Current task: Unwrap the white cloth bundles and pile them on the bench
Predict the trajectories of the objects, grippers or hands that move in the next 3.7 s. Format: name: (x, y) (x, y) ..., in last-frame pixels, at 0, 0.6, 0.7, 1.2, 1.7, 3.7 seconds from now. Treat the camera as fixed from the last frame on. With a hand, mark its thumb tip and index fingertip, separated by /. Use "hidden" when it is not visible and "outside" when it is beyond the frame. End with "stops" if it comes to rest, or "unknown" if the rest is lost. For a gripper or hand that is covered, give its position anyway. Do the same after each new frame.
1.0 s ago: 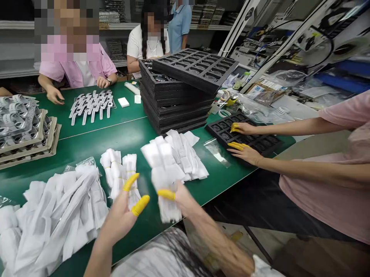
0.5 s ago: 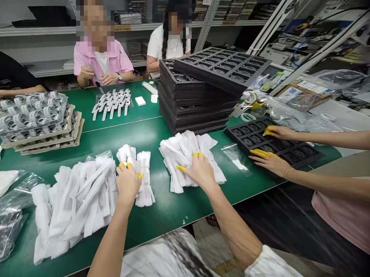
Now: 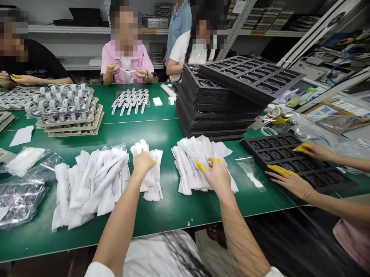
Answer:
white cloth bundle: (194, 167) (183, 166) (183, 166) (183, 166) (183, 166) hidden
white cloth bundle: (145, 168) (160, 192) (158, 193) (162, 238) (132, 219) hidden
left hand: (153, 162)/(149, 159) (166, 191)/(162, 183) (164, 196)/(160, 189) (154, 253)/(156, 246) (136, 216)/(140, 210) (172, 186)/(164, 170)
right hand: (199, 163)/(208, 161) (165, 184)/(161, 175) (164, 188)/(159, 178) (179, 245)/(177, 232) (178, 192)/(178, 193) unknown

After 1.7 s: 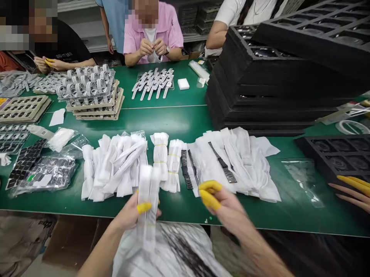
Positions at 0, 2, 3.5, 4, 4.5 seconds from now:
white cloth bundle: (148, 206) hidden (217, 171) stops
white cloth bundle: (173, 165) (173, 165) (170, 183) (173, 191) (161, 190)
left hand: (152, 204)/(156, 198) (194, 181)/(185, 162) (169, 172)/(178, 168) (176, 199)/(171, 196) (165, 194)/(160, 189)

